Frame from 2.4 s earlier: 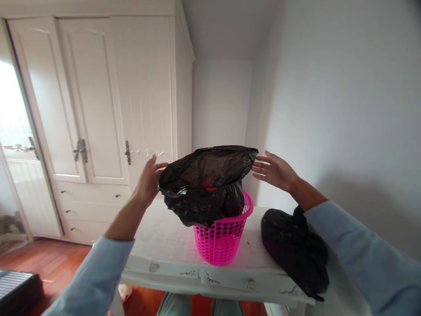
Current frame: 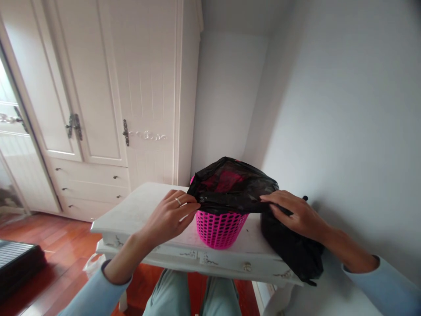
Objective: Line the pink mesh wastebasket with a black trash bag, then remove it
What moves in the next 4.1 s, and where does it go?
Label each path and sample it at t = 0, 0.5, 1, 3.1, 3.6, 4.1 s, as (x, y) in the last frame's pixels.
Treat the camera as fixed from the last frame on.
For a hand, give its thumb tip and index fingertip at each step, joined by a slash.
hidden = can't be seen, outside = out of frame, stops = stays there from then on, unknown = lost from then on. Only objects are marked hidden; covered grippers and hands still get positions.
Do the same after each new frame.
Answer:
open black trash bag: (229, 188) (228, 189) (228, 193) (227, 199) stops
left hand: (194, 210)/(201, 208) (189, 215)/(189, 210) (203, 216)/(202, 226) unknown
right hand: (271, 205)/(259, 200) (274, 214)/(270, 210) (253, 218)/(254, 225) unknown

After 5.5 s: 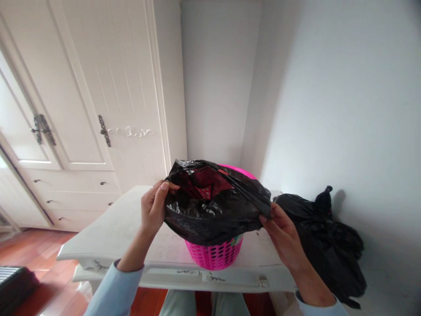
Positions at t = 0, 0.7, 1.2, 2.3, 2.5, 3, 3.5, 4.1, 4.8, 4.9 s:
open black trash bag: (214, 203) (220, 202) (217, 195) (218, 203) (218, 207) (210, 211) (205, 196) (211, 198) (206, 196) (205, 196)
left hand: (167, 185)/(179, 191) (193, 256)/(189, 226) (226, 235)/(233, 217) (209, 233)/(215, 222) (198, 226)/(205, 217) (163, 198)/(176, 193) (203, 222)/(213, 205) (209, 228)/(211, 214) (200, 218)/(204, 205) (200, 219)/(204, 204)
right hand: (260, 215)/(257, 205) (267, 216)/(279, 192) (257, 181)/(256, 183) (263, 200)/(260, 202) (275, 197)/(269, 193) (263, 191)/(259, 185) (220, 206)/(223, 192) (255, 232)/(256, 223) (252, 177)/(252, 191) (249, 179)/(252, 192)

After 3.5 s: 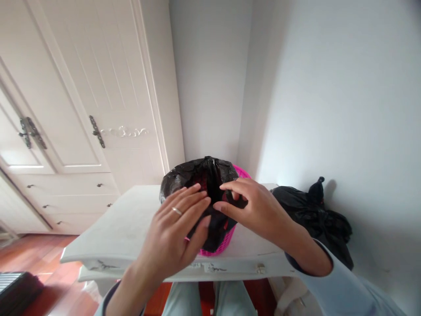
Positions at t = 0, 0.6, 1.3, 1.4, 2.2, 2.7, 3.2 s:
open black trash bag: (203, 193) (207, 195) (204, 192) (204, 193) (203, 201) (205, 202) (207, 204)
pink mesh wastebasket: (217, 242) (217, 242) (217, 242) (217, 242) (217, 242) (217, 242) (198, 219)
left hand: (201, 219)/(210, 202) (208, 223)/(209, 210) (199, 215)/(202, 202) (198, 215)/(202, 201) (169, 216)/(156, 199) (158, 215)/(164, 216) (169, 204)/(168, 205)
right hand: (218, 203)/(220, 189) (252, 224)/(253, 216) (247, 173)/(248, 186) (244, 175)/(248, 187) (252, 209)/(244, 218) (237, 226)/(240, 232) (234, 195)/(233, 198)

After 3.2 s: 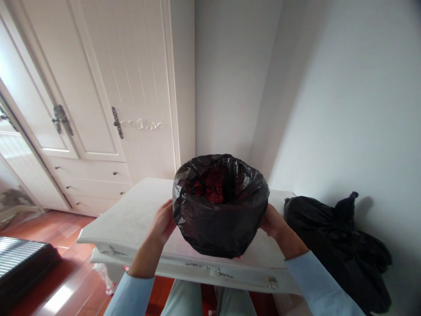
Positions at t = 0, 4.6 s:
open black trash bag: (220, 205) (211, 202)
pink mesh wastebasket: (219, 223) (163, 248)
left hand: (182, 200)/(180, 201) (203, 246)/(208, 234)

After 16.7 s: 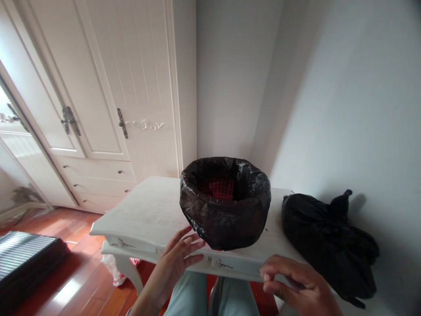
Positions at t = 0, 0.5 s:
left hand: (190, 235)/(192, 226) (190, 248)/(200, 247)
right hand: (264, 282)/(264, 279) (249, 249)/(252, 234)

